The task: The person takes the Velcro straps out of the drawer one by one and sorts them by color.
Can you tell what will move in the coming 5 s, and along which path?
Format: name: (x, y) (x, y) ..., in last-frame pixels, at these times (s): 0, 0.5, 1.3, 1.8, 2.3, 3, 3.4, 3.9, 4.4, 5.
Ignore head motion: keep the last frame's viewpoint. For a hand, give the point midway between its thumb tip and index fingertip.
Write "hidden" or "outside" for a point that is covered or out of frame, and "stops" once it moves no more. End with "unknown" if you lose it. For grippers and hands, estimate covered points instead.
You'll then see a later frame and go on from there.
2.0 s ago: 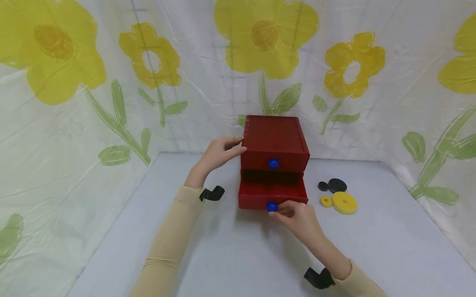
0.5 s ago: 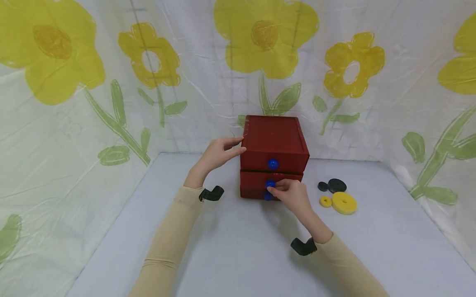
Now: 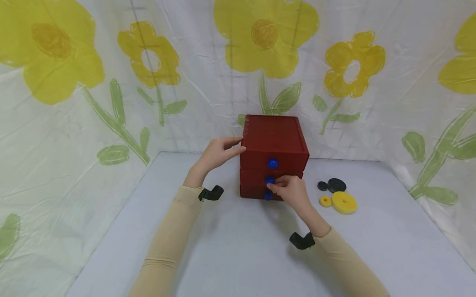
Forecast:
red drawer with blue knob: (268, 193) (268, 193) (268, 193) (268, 193) (269, 192) (269, 192) (269, 195) (269, 199) (269, 206) (269, 215)
right hand: (268, 186) (268, 185) (270, 191) (267, 201) (264, 202) (264, 203) (265, 205) (265, 210) (265, 216) (266, 225)

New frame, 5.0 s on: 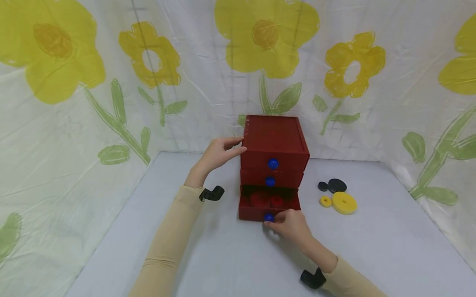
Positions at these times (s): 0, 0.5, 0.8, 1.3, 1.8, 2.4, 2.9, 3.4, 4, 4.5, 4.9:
right hand: (266, 225) (267, 230) (266, 232) (268, 230) (279, 208) (274, 203) (272, 204) (272, 204) (273, 206) (273, 203) (277, 200)

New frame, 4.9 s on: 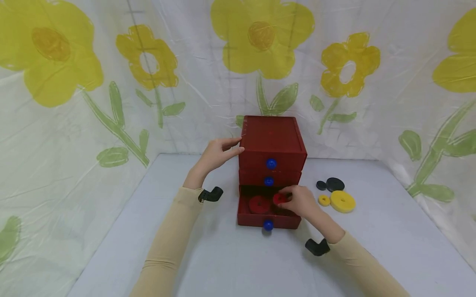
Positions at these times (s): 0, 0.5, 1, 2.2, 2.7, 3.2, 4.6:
small red Velcro roll: (280, 199) (288, 197) (298, 197) (325, 214) (329, 218) (329, 219) hidden
right hand: (276, 200) (283, 198) (294, 197) (322, 215) (325, 220) (325, 220) (278, 199)

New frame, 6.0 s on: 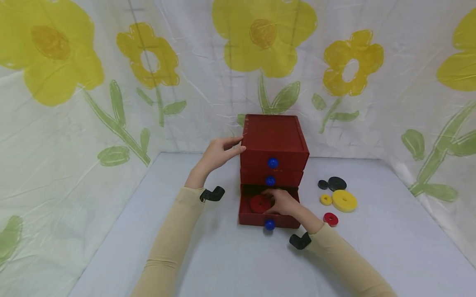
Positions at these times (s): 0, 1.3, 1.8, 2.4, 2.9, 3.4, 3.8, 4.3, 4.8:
large red Velcro roll: (260, 204) (272, 199) (286, 195) (305, 193) (319, 195) (334, 202) (344, 210) (354, 218) (355, 220)
right hand: (259, 204) (270, 200) (284, 196) (303, 194) (317, 196) (332, 203) (342, 213) (352, 220) (352, 221)

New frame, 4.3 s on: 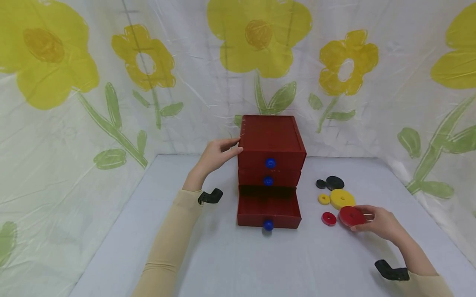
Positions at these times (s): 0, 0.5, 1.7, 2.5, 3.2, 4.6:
right hand: (350, 219) (350, 221) (351, 216) (316, 205) (279, 223) (266, 224)

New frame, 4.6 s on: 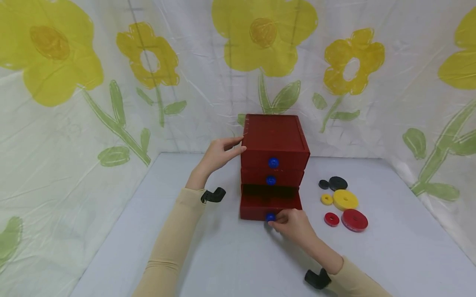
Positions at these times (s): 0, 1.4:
red drawer with blue knob: (271, 214) (270, 192)
right hand: (268, 224) (268, 200)

